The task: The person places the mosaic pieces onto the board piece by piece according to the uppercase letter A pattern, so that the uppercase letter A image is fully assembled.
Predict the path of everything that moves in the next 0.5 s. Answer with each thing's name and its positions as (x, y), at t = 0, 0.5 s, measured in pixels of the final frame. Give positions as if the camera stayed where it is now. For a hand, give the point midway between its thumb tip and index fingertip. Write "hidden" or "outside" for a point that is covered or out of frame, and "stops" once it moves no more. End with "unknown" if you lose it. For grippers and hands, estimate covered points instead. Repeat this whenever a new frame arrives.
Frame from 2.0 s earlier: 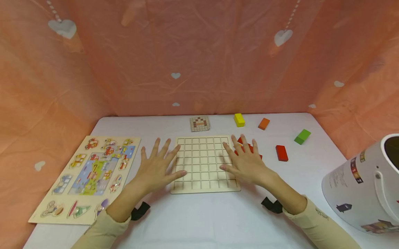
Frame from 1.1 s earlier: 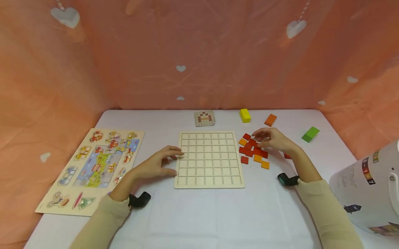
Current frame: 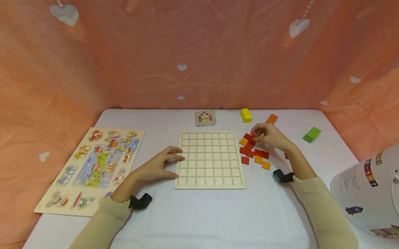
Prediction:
red square mosaic tile: (255, 137) (211, 132)
right hand: (249, 137) (210, 129)

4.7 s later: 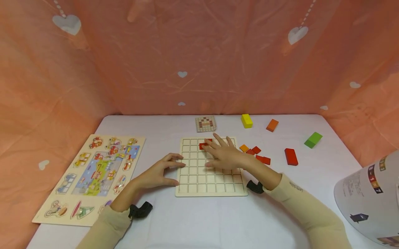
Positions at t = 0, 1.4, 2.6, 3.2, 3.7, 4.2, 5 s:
red square mosaic tile: (256, 150) (258, 152) (263, 155) (222, 146) (217, 147) stops
right hand: (201, 155) (255, 155) (256, 155) (219, 143) (215, 145) (217, 145) (262, 158)

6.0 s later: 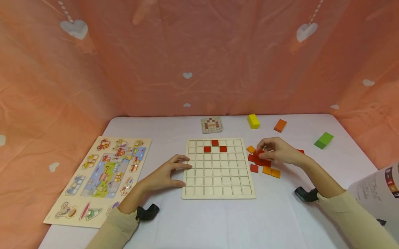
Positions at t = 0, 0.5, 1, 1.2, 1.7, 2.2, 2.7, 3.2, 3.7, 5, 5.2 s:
red square mosaic tile: (260, 153) (208, 150) (202, 154) (202, 155) stops
red square mosaic tile: (267, 163) (267, 163) (267, 163) (267, 163) (267, 163) (267, 163) (267, 163) (267, 163) (251, 155) (203, 164) (201, 164)
right hand: (254, 155) (207, 150) (200, 151) (202, 151) (200, 168) (211, 158) (262, 161) (263, 164) (245, 154) (204, 172) (204, 178)

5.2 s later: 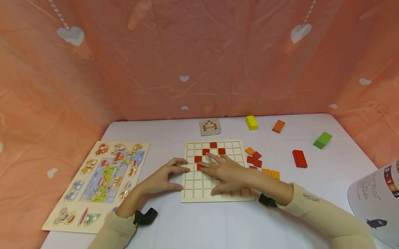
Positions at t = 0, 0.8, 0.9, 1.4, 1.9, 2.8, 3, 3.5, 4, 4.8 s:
red square mosaic tile: (253, 168) (253, 168) (253, 168) (253, 171) (255, 171) (199, 171) (199, 174) stops
right hand: (202, 181) (239, 164) (245, 164) (247, 172) (248, 173) (195, 172) (194, 174) (196, 180) (196, 191) (224, 161)

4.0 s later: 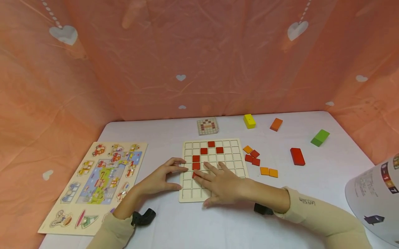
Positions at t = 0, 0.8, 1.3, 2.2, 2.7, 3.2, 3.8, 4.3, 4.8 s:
red square mosaic tile: (254, 154) (255, 154) (255, 154) (262, 156) (242, 154) (229, 157) stops
right hand: (195, 191) (222, 161) (250, 154) (256, 158) (238, 153) (225, 155) (232, 153) (250, 162) (251, 164)

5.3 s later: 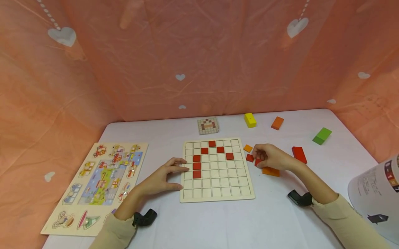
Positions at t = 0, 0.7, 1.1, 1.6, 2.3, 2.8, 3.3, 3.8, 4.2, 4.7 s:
red square mosaic tile: (257, 162) (233, 163) stops
red square mosaic tile: (250, 158) hidden hidden hidden (252, 161) (242, 164) (233, 172) stops
right hand: (252, 163) (229, 162) (228, 161) (238, 156) (246, 163) (238, 167) (228, 168) (226, 181) (229, 190) (267, 167)

